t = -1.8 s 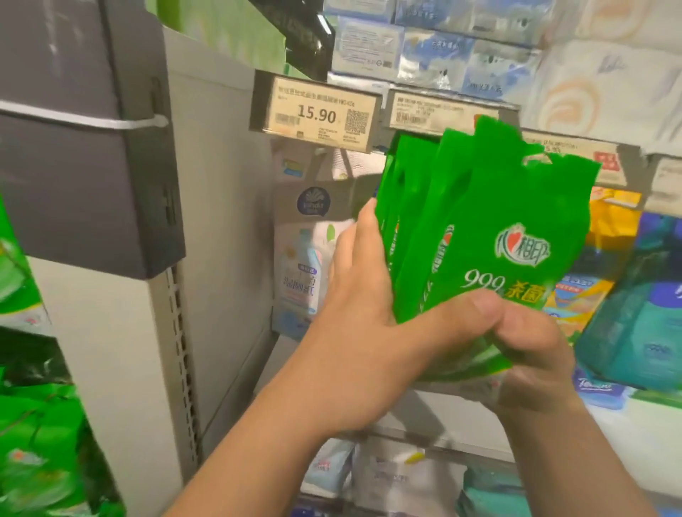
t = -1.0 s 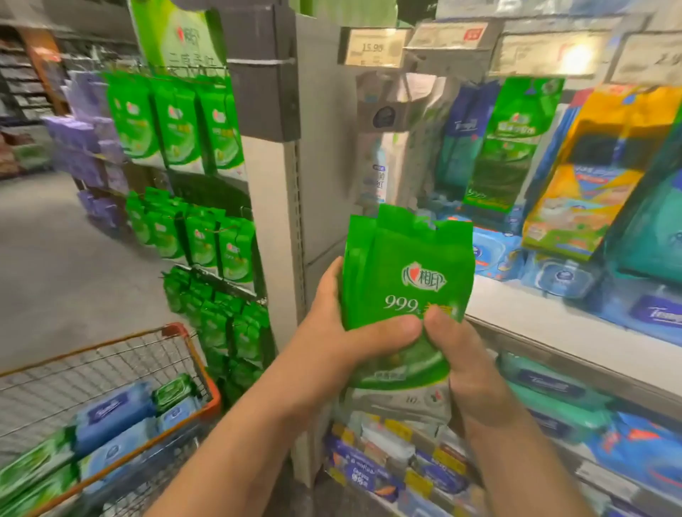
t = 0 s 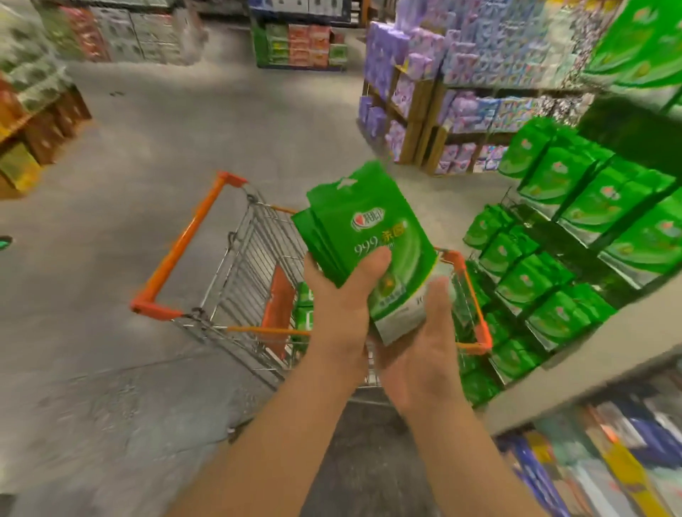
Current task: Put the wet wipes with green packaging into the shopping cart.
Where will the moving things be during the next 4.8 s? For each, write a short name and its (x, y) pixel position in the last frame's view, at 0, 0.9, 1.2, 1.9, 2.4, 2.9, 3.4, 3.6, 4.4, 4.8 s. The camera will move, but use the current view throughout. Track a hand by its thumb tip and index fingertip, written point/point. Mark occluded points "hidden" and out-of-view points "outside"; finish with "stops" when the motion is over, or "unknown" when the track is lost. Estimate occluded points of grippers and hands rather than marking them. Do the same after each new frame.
bunch of flat green wet wipe packs: (373, 250) (352, 269) (335, 311) (320, 349) (320, 340) (315, 345) (315, 345) (315, 345) hidden hidden
left hand: (394, 257)/(345, 234) (346, 265)/(343, 269) (329, 314)/(326, 314) (316, 348)/(307, 354) (315, 330)/(294, 337) (304, 245)/(291, 249) (302, 205)/(279, 194) (339, 206)/(321, 191) outside outside
right hand: (418, 266)/(381, 256) (361, 277)/(357, 275) (341, 313)/(340, 319) (320, 341)/(328, 357) (326, 342)/(338, 350) (333, 260)/(342, 265) (341, 212)/(360, 210) (371, 212)/(390, 212) outside outside

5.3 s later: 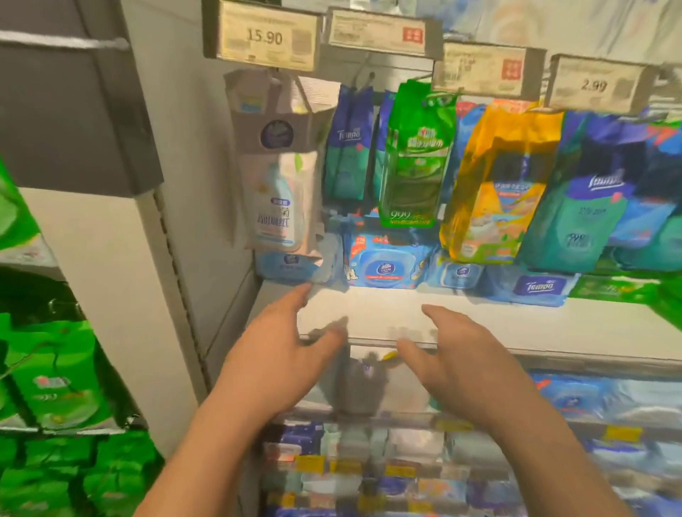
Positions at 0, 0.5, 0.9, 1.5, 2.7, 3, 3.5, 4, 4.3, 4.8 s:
bunch of tall green mini wet wipe packs: (417, 157) (417, 157) (417, 157) (418, 168) (472, 194) (469, 304) outside hidden hidden outside
left hand: (344, 324)/(319, 278) (379, 247)/(359, 210) (409, 196)/(373, 171) (428, 161)/(406, 166) (512, 255)/(433, 191) (482, 319)/(416, 282) outside/(130, 485) unknown
right hand: (400, 338)/(422, 304) (401, 237)/(419, 204) (408, 190)/(439, 174) (402, 188)/(424, 173) (438, 259)/(436, 227) (495, 339)/(432, 303) unknown

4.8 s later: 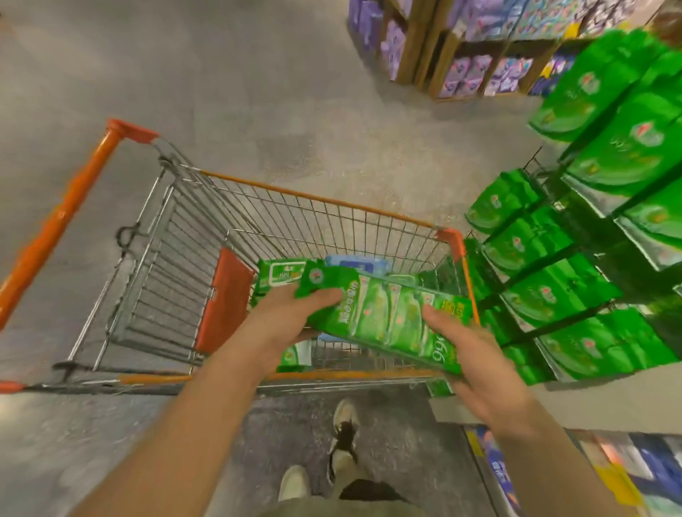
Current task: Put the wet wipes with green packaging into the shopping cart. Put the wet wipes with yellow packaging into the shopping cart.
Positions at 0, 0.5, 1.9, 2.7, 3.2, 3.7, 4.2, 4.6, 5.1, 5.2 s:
bunch of tall green mini wet wipe packs: (384, 317) (366, 316) (345, 359) stops
left hand: (341, 294)/(336, 291) (351, 304)/(330, 311) (342, 300)/(319, 303) (388, 197)/(358, 145) (528, 276)/(514, 167) outside unknown
right hand: (436, 304)/(441, 298) (378, 310)/(381, 309) (386, 319)/(398, 326) (449, 214)/(469, 206) (617, 310)/outside outside unknown

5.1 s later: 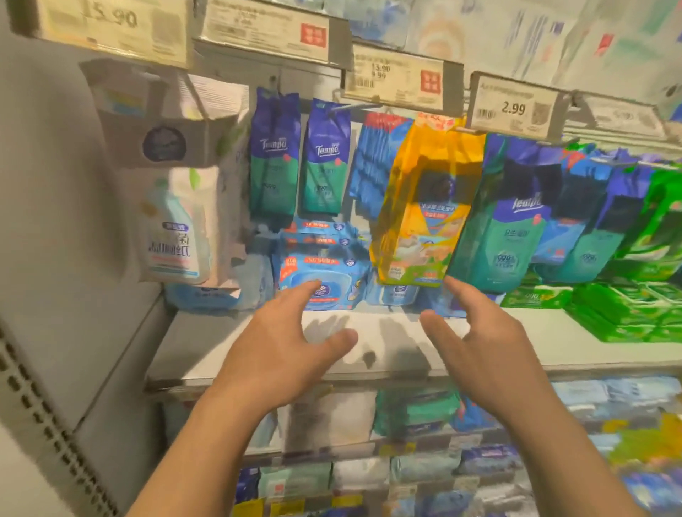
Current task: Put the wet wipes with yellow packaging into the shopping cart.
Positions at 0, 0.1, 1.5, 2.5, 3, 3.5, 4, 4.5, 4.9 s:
bunch of yellow Vinda wet wipe packs: (429, 205) (429, 205) (537, 218) hidden hidden hidden hidden hidden hidden
left hand: (358, 333)/(325, 277) (361, 314)/(331, 266) (552, 270)/(482, 229) unknown
right hand: (423, 315)/(442, 277) (426, 295)/(448, 256) (522, 270)/(486, 243) unknown

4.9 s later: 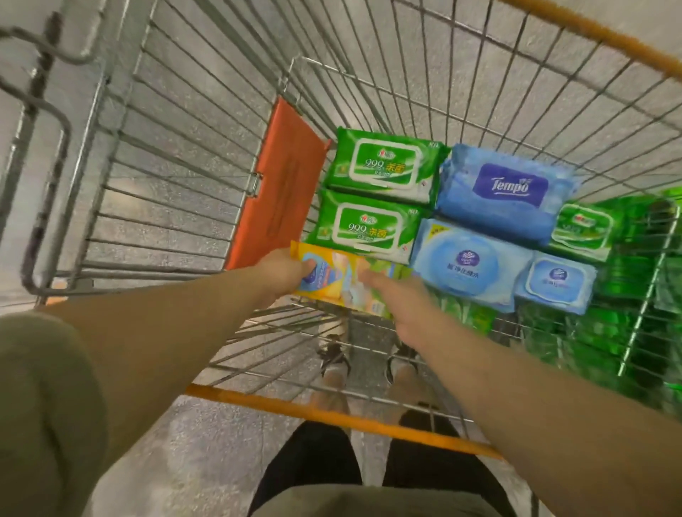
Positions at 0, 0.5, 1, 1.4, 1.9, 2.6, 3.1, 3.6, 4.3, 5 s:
left hand: (315, 263)/(309, 269) (318, 252)/(301, 260) (376, 207)/(327, 192) outside unknown
right hand: (354, 266)/(374, 269) (370, 269)/(383, 274) (477, 229)/(477, 235) outside unknown

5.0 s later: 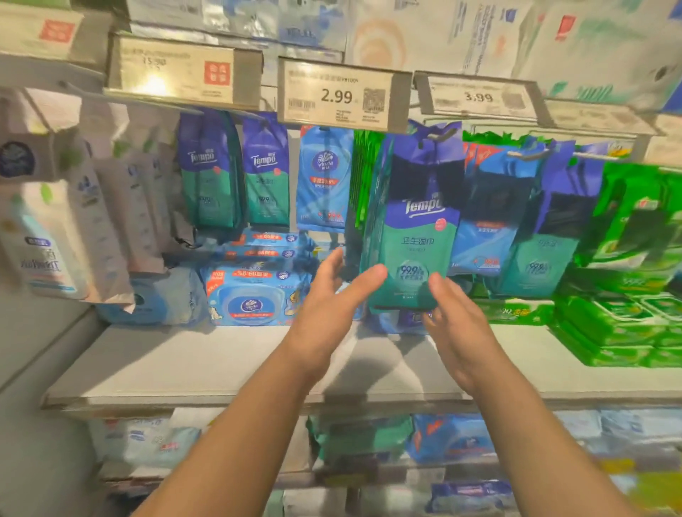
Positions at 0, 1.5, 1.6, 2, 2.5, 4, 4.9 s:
purple and teal Tempo wet wipe pack: (413, 219) (338, 293) (261, 323) outside hidden hidden hidden
left hand: (388, 274)/(346, 246) (372, 373)/(283, 273) (300, 404)/(191, 314) outside unknown

